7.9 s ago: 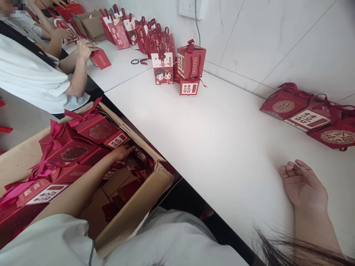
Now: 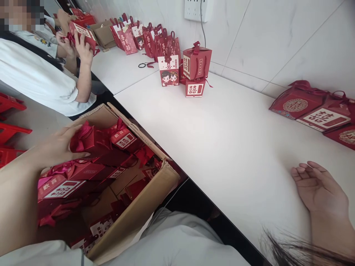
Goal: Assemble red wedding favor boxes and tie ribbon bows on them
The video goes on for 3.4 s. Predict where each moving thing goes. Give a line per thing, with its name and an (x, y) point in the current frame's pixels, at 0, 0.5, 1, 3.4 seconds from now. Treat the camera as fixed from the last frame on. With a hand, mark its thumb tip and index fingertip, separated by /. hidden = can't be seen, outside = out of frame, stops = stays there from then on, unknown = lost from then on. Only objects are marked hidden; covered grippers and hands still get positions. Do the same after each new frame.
red favor box with magenta ribbon: (93, 143) (125, 155) (133, 171) hidden
left hand: (94, 150)/(87, 129) (112, 166)/(123, 141) (125, 174)/(138, 167) (156, 186)/(150, 177)

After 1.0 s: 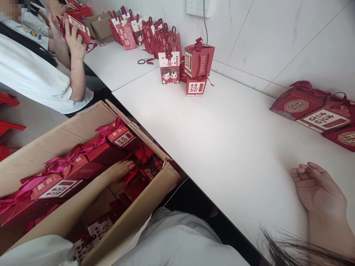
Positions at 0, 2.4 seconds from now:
left hand: (123, 174)/(137, 166) (157, 188)/(150, 178)

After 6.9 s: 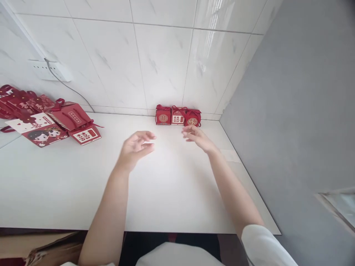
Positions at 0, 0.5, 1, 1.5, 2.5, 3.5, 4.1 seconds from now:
red favor box with gold emblem and satin bow: (192, 118) (192, 118) (191, 117) (190, 123) (166, 163) (170, 162) (165, 160)
left hand: (149, 148)/(143, 141) (163, 149)/(161, 152) (164, 151)/(163, 154) (157, 145)/(158, 148) (161, 163)/(166, 157) (163, 155)/(163, 156) (160, 150)/(164, 152)
right hand: (185, 133)/(184, 131) (188, 123)/(201, 118) (184, 120)/(200, 114) (185, 128)/(202, 121) (166, 173)/(161, 164) (164, 177)/(165, 184) (162, 184)/(164, 191)

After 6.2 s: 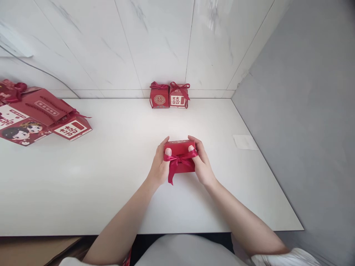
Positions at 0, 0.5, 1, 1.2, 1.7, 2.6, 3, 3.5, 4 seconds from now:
red favor box with gold emblem and satin bow: (180, 157) (179, 157) (178, 157) (171, 151) (164, 147) (178, 159) (180, 160) stops
left hand: (169, 147)/(170, 138) (167, 146)/(168, 137) (166, 146)/(165, 136) (155, 140)/(163, 135) (137, 138)/(155, 129) (173, 151)/(173, 135) (171, 150)/(180, 139) (173, 150)/(176, 139) (164, 158)/(168, 158)
right hand: (190, 146)/(187, 137) (190, 145)/(187, 138) (188, 146)/(186, 136) (183, 153)/(187, 133) (193, 148)/(188, 135) (179, 163)/(176, 160) (181, 161)/(179, 162) (184, 163)/(180, 153) (186, 156)/(191, 162)

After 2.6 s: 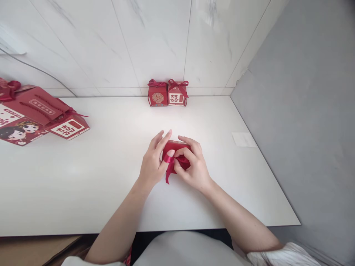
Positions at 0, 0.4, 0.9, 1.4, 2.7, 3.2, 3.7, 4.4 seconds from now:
red favor box with gold emblem and satin bow: (176, 157) (178, 158) (176, 159) (177, 160) (176, 167) stops
left hand: (172, 149)/(171, 133) (169, 148)/(178, 137) (172, 148)/(174, 137) (162, 156)/(166, 156) (177, 165)/(161, 168) (171, 156)/(167, 167) (171, 156)/(159, 166) (169, 155)/(159, 166)
right hand: (177, 161)/(174, 159) (179, 160)/(177, 160) (183, 161)/(178, 151) (184, 154)/(189, 160) (182, 157)/(180, 155) (173, 163)/(171, 163) stops

